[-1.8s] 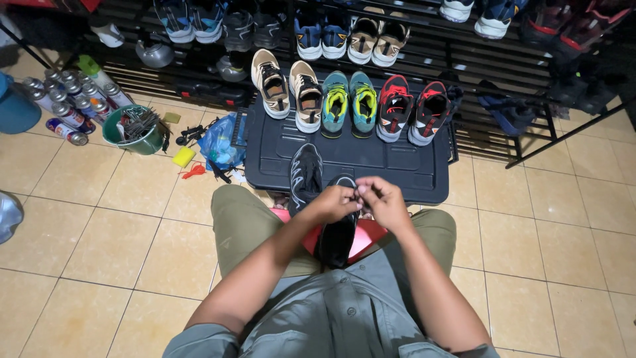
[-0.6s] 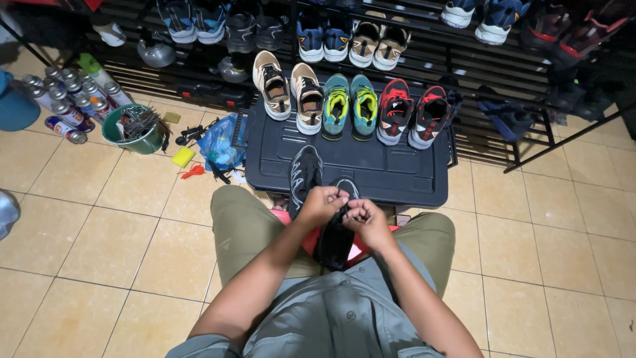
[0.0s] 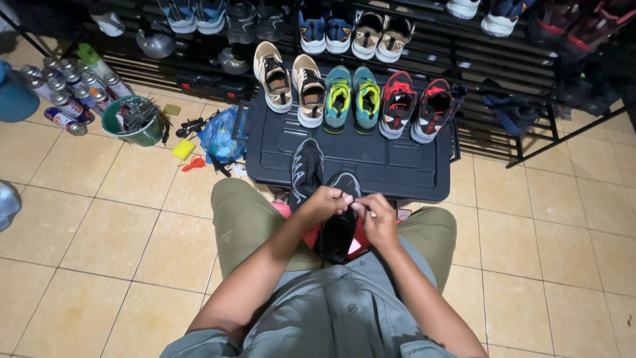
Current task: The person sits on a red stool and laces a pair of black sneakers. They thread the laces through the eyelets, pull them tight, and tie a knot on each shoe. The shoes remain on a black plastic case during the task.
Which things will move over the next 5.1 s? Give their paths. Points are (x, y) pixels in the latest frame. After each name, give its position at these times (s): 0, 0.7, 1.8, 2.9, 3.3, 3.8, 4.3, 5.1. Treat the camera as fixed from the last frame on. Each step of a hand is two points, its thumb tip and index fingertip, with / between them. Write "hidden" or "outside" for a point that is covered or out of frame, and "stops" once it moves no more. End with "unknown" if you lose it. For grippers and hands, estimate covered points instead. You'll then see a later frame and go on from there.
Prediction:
black sneaker with white stripes: (338, 221) (340, 215) (339, 214) (339, 210) (340, 210) (393, 187) (420, 172) (417, 171)
black sneaker with white stripes: (306, 172) (306, 172) (306, 172) (306, 172) (306, 172) (306, 178) (329, 211) (334, 211)
left hand: (351, 200)/(351, 202) (345, 221)/(351, 219) (347, 218)/(346, 214) (335, 220)/(334, 212) (329, 216)/(331, 204) (311, 213)/(307, 192) (350, 241)/(350, 237) (347, 218)/(345, 216)
right hand: (354, 205)/(354, 202) (368, 229)/(369, 231) (347, 229)/(354, 217) (348, 219)/(347, 219) (343, 226)/(345, 215) (409, 175)/(418, 170) (400, 178)/(400, 169) (349, 184)/(354, 192)

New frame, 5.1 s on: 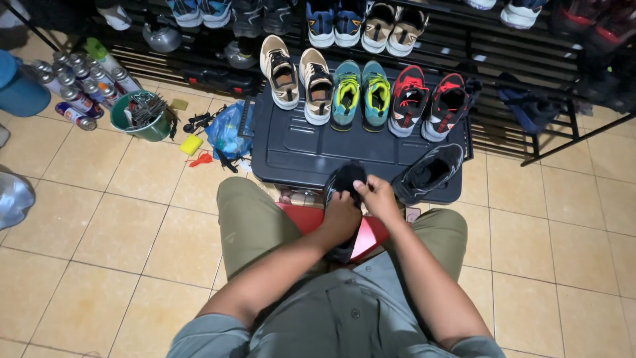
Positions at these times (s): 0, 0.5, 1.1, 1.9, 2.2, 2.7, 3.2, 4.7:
black shoelace: hidden hidden hidden (352, 192) (354, 196) (369, 203) (345, 149) (293, 202)
left hand: (355, 217)/(354, 214) (353, 209)/(348, 207) (353, 207)/(351, 212) (359, 200)/(360, 186) (367, 204)/(367, 192) (358, 209)/(360, 194) (248, 189)/(247, 175) (273, 211)/(271, 221)
right hand: (358, 181)/(363, 189) (357, 194)/(360, 198) (359, 192)/(359, 193) (358, 203)/(364, 191) (357, 207)/(364, 196) (391, 192)/(386, 193) (380, 147)/(380, 143) (317, 206)/(306, 195)

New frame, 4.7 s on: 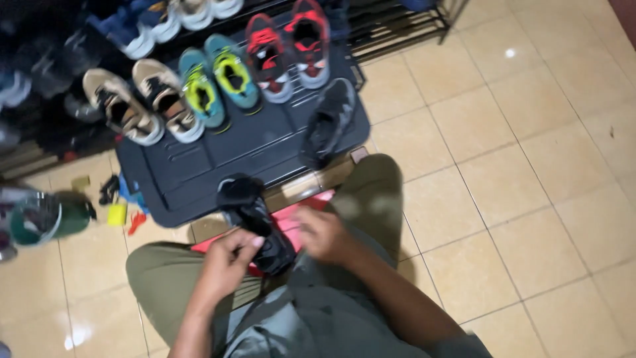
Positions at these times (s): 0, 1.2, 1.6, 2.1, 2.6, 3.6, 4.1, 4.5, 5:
black sneaker with white stripes: (254, 224) (254, 224) (254, 224) (340, 254) (344, 248) (331, 260) (331, 260) (331, 260) (336, 248)
black shoelace: (278, 229) (412, 248) (340, 229) (257, 243) (346, 232) (351, 243) (272, 242) (349, 226) (337, 228)
left hand: (259, 240)/(259, 250) (263, 246)/(265, 244) (169, 232)/(166, 235) (329, 256)/(326, 226) (331, 249)/(348, 233) (275, 270)/(278, 272) (160, 267)/(158, 259) (206, 230)/(196, 227) (330, 257)/(323, 236)
right hand: (304, 230)/(291, 219) (477, 233)/(470, 236) (504, 234)/(500, 235) (341, 235)/(349, 221) (362, 243)/(355, 240) (426, 228)/(422, 229) (462, 206)/(463, 204) (372, 249)/(371, 251) (343, 244)/(341, 246)

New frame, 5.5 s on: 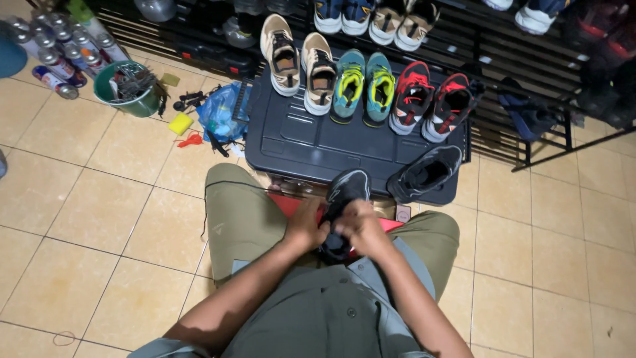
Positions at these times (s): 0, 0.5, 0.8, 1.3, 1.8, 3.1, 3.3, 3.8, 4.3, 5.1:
black sneaker with white stripes: (342, 215) (341, 215) (340, 218) (344, 219) (344, 221) (347, 221) (348, 223) (366, 236) (343, 221) (344, 222)
black shoelace: (298, 196) (356, 186) (358, 189) (364, 197) (362, 194) (353, 211) (360, 215) (391, 238) (403, 249) (352, 191)
left hand: (328, 222)/(327, 203) (340, 179)/(343, 181) (340, 177)/(342, 173) (351, 210)/(348, 206) (355, 210)/(349, 207) (354, 219)/(353, 218) (351, 197)/(352, 194) (363, 246)/(369, 209) (333, 218)/(326, 204) (342, 153)/(351, 162)
right hand: (336, 229)/(336, 226) (377, 191)/(374, 189) (364, 199)/(362, 195) (368, 201)/(369, 193) (364, 199)/(366, 190) (352, 219)/(351, 210) (363, 220)/(366, 226) (408, 261)/(396, 265) (515, 332)/(499, 343) (368, 214)/(362, 213)

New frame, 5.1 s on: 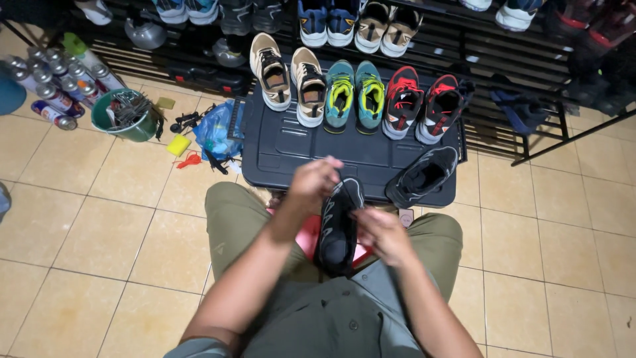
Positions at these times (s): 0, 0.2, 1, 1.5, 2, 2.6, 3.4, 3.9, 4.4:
black shoelace: (344, 194) (336, 191) (345, 198) (341, 195) (338, 193) (333, 197) (337, 204) (338, 216) (346, 219)
left hand: (331, 158)/(341, 165) (305, 152)/(313, 157) (343, 216)/(329, 201) (340, 211)/(335, 209) (342, 218)/(330, 207) (338, 212)/(332, 205) (330, 207)/(336, 203) (340, 216)/(345, 211) (337, 226)/(341, 228)
right hand: (361, 215)/(355, 214) (404, 248)/(400, 250) (348, 195)/(346, 186) (343, 203)/(341, 187) (340, 196)/(343, 185) (336, 199)/(335, 193) (337, 212)/(345, 210) (341, 237)/(343, 237) (355, 230)/(353, 221)

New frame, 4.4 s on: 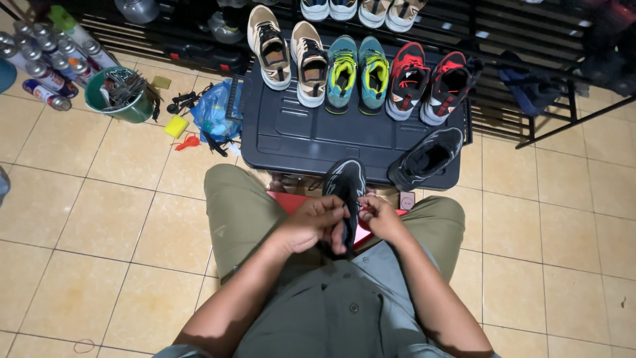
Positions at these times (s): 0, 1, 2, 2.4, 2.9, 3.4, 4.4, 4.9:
black shoelace: (350, 204) (355, 195) (376, 199) (373, 196) (374, 197) (372, 190) (323, 185) (347, 213)
left hand: (342, 211)/(345, 213) (354, 194)/(354, 194) (368, 188)/(368, 189) (373, 200)/(374, 206) (376, 206)/(378, 213) (377, 187)/(377, 185) (273, 139)/(281, 150) (360, 230)/(364, 239)
right hand: (358, 215)/(357, 205) (358, 207)/(357, 204) (388, 210)/(390, 200) (381, 199)/(385, 179) (379, 202)/(388, 173) (375, 192)/(389, 182) (357, 206)/(348, 205) (373, 203)/(365, 190)

